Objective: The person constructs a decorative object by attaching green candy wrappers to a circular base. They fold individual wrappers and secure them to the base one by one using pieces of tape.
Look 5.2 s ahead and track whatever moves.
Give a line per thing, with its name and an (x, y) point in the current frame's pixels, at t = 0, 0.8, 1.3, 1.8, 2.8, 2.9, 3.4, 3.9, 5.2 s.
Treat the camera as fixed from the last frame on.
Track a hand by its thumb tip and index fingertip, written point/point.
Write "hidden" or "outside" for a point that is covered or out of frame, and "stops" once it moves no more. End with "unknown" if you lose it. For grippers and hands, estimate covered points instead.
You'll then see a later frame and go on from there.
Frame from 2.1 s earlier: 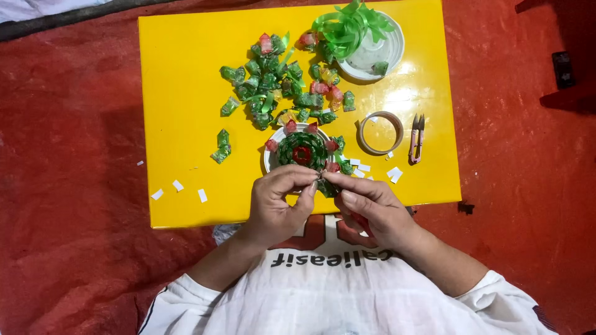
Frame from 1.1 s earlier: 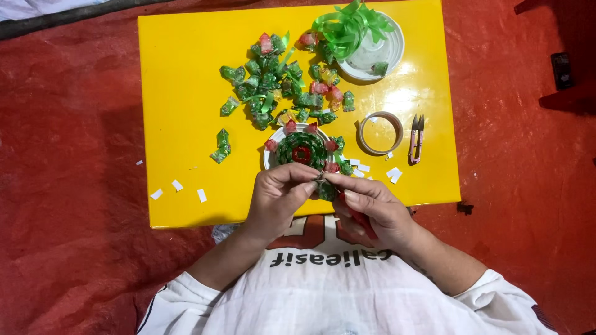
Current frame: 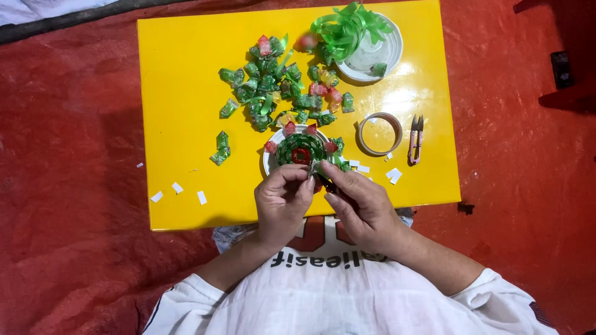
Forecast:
green wrapped candy: (319, 170) (318, 176) (320, 183) (317, 186) (319, 186) (319, 185) (317, 183) (319, 180) (319, 187)
red-handled thread snips: (341, 195) (344, 202) (358, 210) (360, 211) (352, 213) (352, 213) (348, 208) (346, 198) (359, 196)
left hand: (313, 182)/(315, 176) (315, 190)/(315, 186) (310, 188)/(309, 186) (306, 187)/(304, 188) (312, 190)/(316, 176) (312, 190)/(316, 176) (308, 186)/(308, 171) (311, 184)/(318, 171) (312, 185)/(318, 182)
right hand: (335, 196)/(323, 162) (340, 197)/(320, 172) (346, 190)/(322, 174) (347, 191)/(320, 176) (345, 197)/(323, 175) (347, 197)/(322, 176) (343, 199)/(321, 172) (335, 199)/(323, 159) (353, 189)/(335, 161)

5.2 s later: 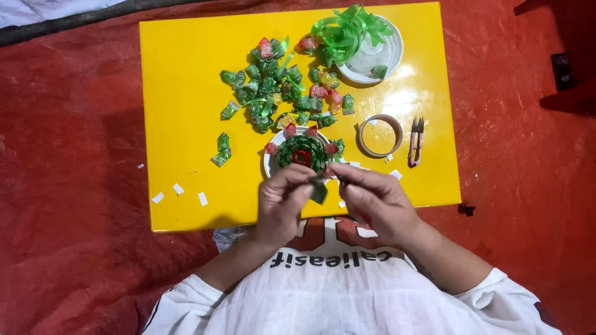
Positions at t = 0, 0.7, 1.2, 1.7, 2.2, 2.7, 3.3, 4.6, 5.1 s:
green wrapped candy: (318, 190) (316, 185) (318, 189) (313, 193) (314, 187) (315, 186) (318, 192) (309, 188) (306, 182)
red-handled thread snips: (358, 199) (345, 203) (347, 208) (356, 207) (350, 203) (348, 203) (355, 213) (360, 197) (353, 200)
left hand: (311, 188)/(317, 185) (309, 189)/(315, 177) (309, 192)/(314, 184) (301, 186)/(308, 179) (308, 185)/(314, 172) (313, 190)/(315, 179) (319, 194)/(320, 182) (302, 190)/(307, 179) (303, 189)/(306, 174)
right hand: (352, 192)/(334, 164) (333, 202)/(317, 169) (338, 197)/(321, 172) (351, 196)/(322, 173) (349, 203)/(327, 172) (338, 201)/(319, 170) (350, 198)/(325, 177) (360, 186)/(346, 155) (344, 199)/(334, 146)

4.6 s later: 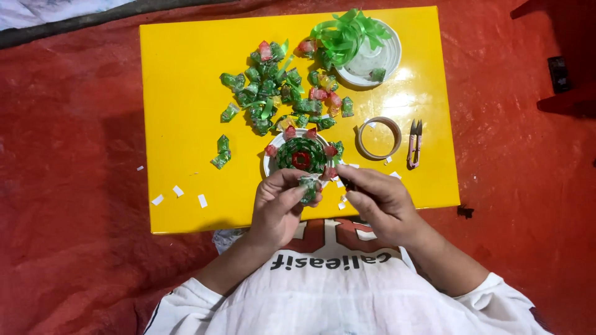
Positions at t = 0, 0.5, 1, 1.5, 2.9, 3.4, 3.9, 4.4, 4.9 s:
green wrapped candy: (309, 189) (306, 183) (310, 186) (304, 191) (304, 182) (303, 184) (300, 181) (299, 181) (305, 179)
red-handled thread snips: (360, 198) (353, 201) (354, 191) (351, 198) (349, 198) (351, 193) (353, 194) (386, 174) (443, 159)
right hand: (360, 187)/(346, 156) (344, 199)/(334, 147) (346, 191)/(345, 142) (343, 194)/(334, 144) (336, 205)/(335, 157) (331, 201)/(332, 153) (336, 205)/(336, 160) (381, 172)/(369, 145) (438, 146)/(442, 121)

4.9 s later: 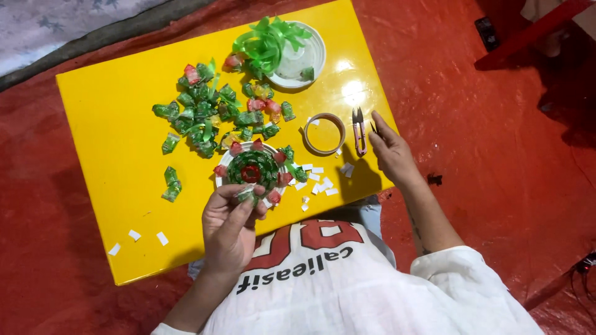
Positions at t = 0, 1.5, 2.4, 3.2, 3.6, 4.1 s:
green wrapped candy: (247, 195) (262, 196) (262, 201) (258, 199) stops
red-handled thread snips: (381, 142) (290, 204) (307, 214) (295, 210) stops
left hand: (250, 202)/(248, 188) (266, 208)/(266, 190) (264, 208)/(265, 197) stops
right hand: (373, 131)/(372, 107) (280, 202)/(253, 180) (296, 198)/(267, 189) (283, 213)/(253, 184) (283, 212)/(254, 182) (284, 207)/(255, 181)

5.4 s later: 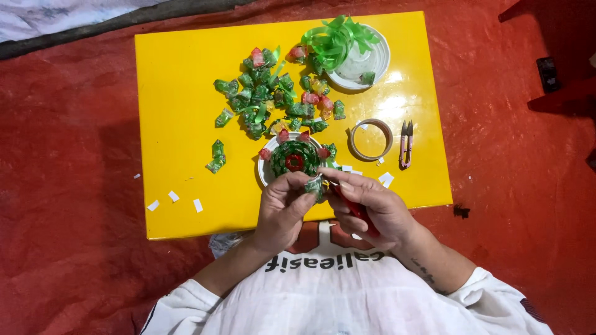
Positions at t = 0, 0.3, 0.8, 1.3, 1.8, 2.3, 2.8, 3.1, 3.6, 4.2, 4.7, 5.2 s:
green wrapped candy: (314, 188) (314, 192) (301, 183) (301, 185) (299, 185) (303, 185) (303, 187) (301, 187) (304, 189) (305, 184) (302, 186) (303, 189)
red-handled thread snips: (354, 207) (371, 196) (342, 194) (339, 200) (338, 199) (344, 208) (345, 203) (342, 200) (339, 198) (352, 202) (344, 203) (343, 203)
left hand: (314, 196)/(315, 185) (315, 197)/(318, 184) (300, 192)/(304, 177) (301, 196)/(303, 181) (307, 196)/(309, 183) (309, 194)/(310, 183) (304, 198)/(306, 185) (307, 198)/(307, 184) (310, 198)/(309, 188) (308, 194)/(309, 183) (303, 193)/(307, 178) (308, 196)/(312, 181)
right hand: (344, 187)/(321, 168) (362, 170)/(337, 146) (333, 193)/(316, 155) (332, 203)/(312, 170) (332, 195)/(311, 170) (339, 191)/(314, 171) (341, 202)/(315, 178) (339, 205)/(314, 177) (335, 196)/(315, 173) (344, 185)/(317, 169) (343, 202)/(319, 172) (337, 199)/(321, 160)

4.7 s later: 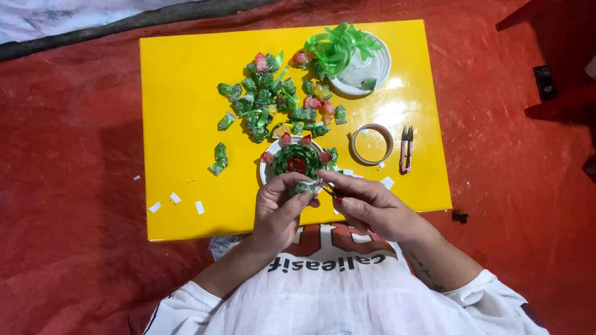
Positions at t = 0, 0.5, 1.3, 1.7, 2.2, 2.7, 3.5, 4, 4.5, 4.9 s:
red-handled thread snips: (347, 205) (347, 205) (348, 187) (350, 182) (351, 180) (353, 181) (357, 181) (359, 178) (351, 207) (352, 212)
left hand: (307, 195)/(310, 180) (311, 198)/(315, 184) (316, 197)/(317, 186) (317, 199)/(317, 189) (317, 197)/(317, 187) (317, 198)/(318, 188) (313, 211)/(317, 202) (308, 208)/(318, 198) (318, 200)/(315, 182) (317, 202)/(317, 189)
right hand: (346, 204)/(322, 174) (340, 201)/(325, 162) (341, 192)/(325, 171) (340, 191)/(328, 172) (339, 190)/(328, 173) (343, 190)/(330, 174) (343, 191)/(325, 182) (350, 191)/(333, 177) (351, 206)/(330, 181) (350, 208)/(327, 181)

